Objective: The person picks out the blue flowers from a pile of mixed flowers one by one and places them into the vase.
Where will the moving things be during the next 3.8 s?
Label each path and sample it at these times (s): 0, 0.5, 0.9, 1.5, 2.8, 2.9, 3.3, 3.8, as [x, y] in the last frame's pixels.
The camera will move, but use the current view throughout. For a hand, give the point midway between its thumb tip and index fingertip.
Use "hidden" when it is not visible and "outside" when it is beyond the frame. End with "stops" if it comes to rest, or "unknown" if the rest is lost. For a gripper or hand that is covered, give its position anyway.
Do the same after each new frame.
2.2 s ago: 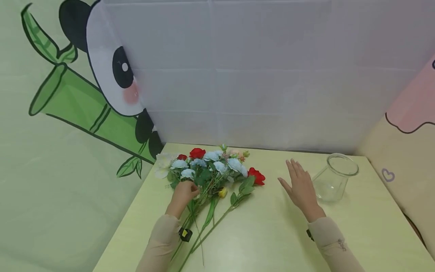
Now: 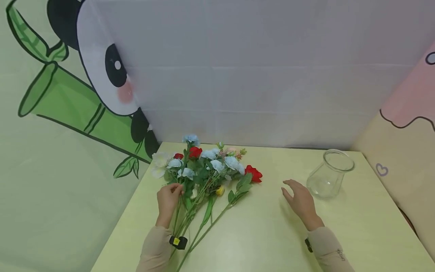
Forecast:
blue carnation: [191, 141] [198, 124] [213, 117] [235, 118] [270, 130] [273, 130] [281, 139] [287, 142]
left hand: [178, 185] [186, 175] [199, 169] [218, 171] [245, 183] [246, 184] [250, 190] [255, 192]
right hand: [277, 185] [275, 183] [275, 180] [271, 179] [261, 181] [260, 181] [255, 184] [253, 188]

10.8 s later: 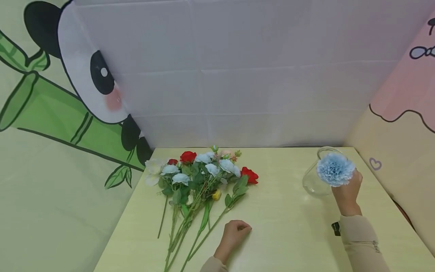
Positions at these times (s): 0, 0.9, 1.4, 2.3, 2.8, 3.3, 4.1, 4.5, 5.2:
blue carnation: [336, 170] [325, 171] [318, 171] stops
light blue peony stem with two blooms and a bud: [217, 170] [217, 170] [217, 170] [217, 170] [217, 170] [217, 170] [217, 170] [218, 170] [205, 154]
left hand: [245, 228] [245, 228] [245, 228] [235, 218] [208, 205] [184, 204] [185, 209] [183, 208] [180, 196]
right hand: [328, 168] [331, 173] [301, 188] [289, 202] [290, 205] [287, 209] [288, 211] stops

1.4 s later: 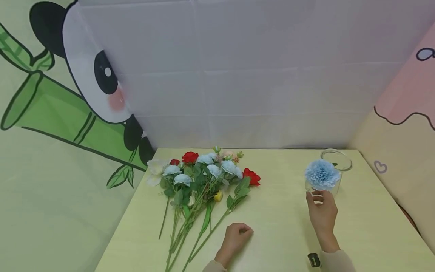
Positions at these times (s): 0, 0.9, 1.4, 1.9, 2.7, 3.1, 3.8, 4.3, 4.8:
light blue peony stem with two blooms and a bud: [220, 172] [220, 172] [220, 172] [220, 172] [219, 171] [220, 171] [207, 155] [199, 140] [209, 142]
left hand: [246, 230] [236, 220] [209, 207] [186, 205] [186, 210] [185, 209] [182, 197] [187, 190] [202, 193]
right hand: [304, 191] [291, 205] [292, 208] [290, 211] [290, 214] [292, 215] [293, 215] [292, 212] [288, 206]

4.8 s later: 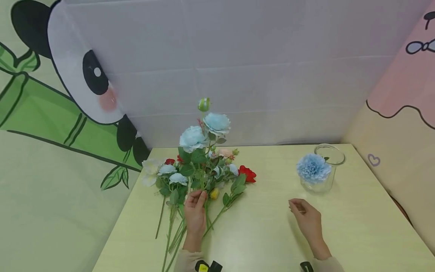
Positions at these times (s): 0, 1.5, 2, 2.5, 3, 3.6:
light blue peony stem with two blooms and a bud: [203, 141] [243, 154] [260, 163] [273, 170] [275, 169] [280, 178]
left hand: [197, 192] [225, 202] [233, 207] [237, 211] stops
right hand: [283, 201] [264, 177] [262, 178] [261, 184] stops

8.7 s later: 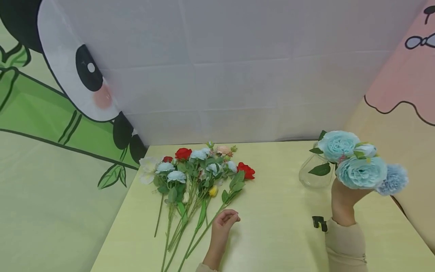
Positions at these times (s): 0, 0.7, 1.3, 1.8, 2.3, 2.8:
light blue peony stem with two blooms and a bud: [348, 159] [349, 156] [352, 156] [343, 154] [339, 153] [339, 153]
left hand: [232, 213] [231, 214] [231, 212] [228, 212] [225, 212] [220, 214]
right hand: [352, 149] [347, 148] [343, 151] [329, 164] [306, 184] [295, 198]

